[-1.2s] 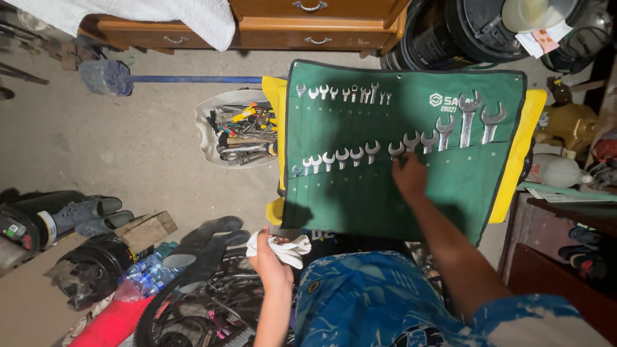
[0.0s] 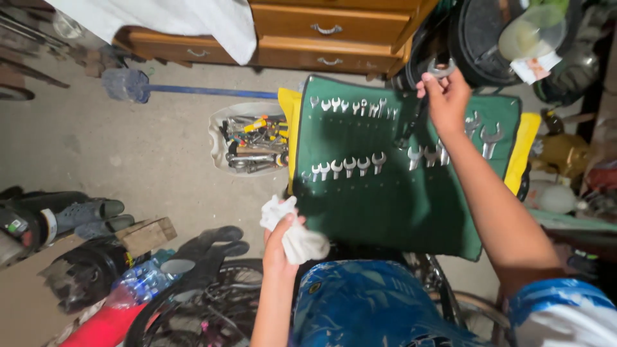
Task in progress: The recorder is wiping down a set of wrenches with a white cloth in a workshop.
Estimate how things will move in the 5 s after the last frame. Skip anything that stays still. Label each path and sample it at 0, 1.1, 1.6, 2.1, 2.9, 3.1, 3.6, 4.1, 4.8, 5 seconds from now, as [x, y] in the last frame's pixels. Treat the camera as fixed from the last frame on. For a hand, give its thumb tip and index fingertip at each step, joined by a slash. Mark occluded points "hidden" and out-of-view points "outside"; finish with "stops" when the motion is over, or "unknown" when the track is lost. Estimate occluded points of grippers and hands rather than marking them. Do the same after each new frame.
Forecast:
white cloth: [297, 234] [354, 213] [358, 233] [356, 263] [409, 296] [404, 313] [425, 272] [445, 297] [463, 267] [461, 265]
large chrome combination wrench: [423, 108] [452, 330] [421, 280] [408, 242] [455, 331] [440, 277] [488, 269] [515, 303] [513, 301] [502, 287]
left hand: [287, 221]/[283, 203] [349, 212]/[369, 190] [350, 247]/[371, 205] [331, 286]/[359, 203] [383, 243]/[427, 252] [422, 281]/[435, 286] [455, 282]/[445, 269] [471, 311]/[466, 294] [477, 282]/[469, 263] [472, 281]/[465, 264]
right hand: [427, 77]/[431, 73] [528, 257]/[502, 263] [465, 207]/[461, 218] [379, 252]/[393, 228] [598, 272]/[550, 267] [553, 217]/[490, 196] outside/[573, 253] [579, 326]/[569, 336] [587, 299]/[548, 319] [556, 276]/[530, 299]

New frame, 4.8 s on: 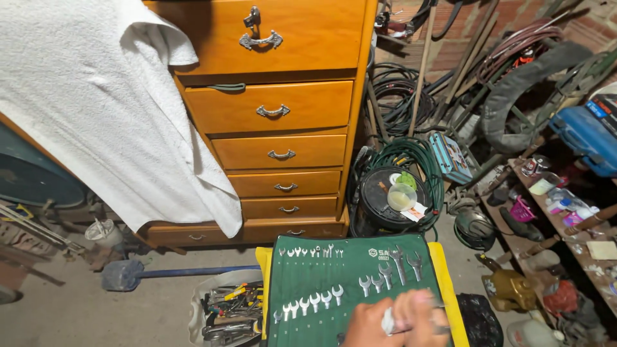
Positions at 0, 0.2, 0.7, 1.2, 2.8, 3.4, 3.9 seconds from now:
white cloth: [389, 321] [386, 319] [385, 311] [368, 304] [366, 325] [373, 319] [377, 318]
large chrome combination wrench: [416, 327] [408, 319] [412, 310] [407, 300] [397, 329] [387, 315] hidden
left hand: [402, 331]/[391, 316] [397, 330]/[388, 317] [395, 324]/[390, 310] [377, 315]/[370, 298] [366, 326]/[368, 322] [377, 322]/[372, 304] [375, 315]/[375, 308]
right hand: [432, 293]/[426, 320] [418, 288]/[417, 314] [436, 279]/[424, 292] [444, 263]/[431, 283] [426, 308]/[409, 318] [397, 297]/[388, 304] [394, 294]/[391, 299]

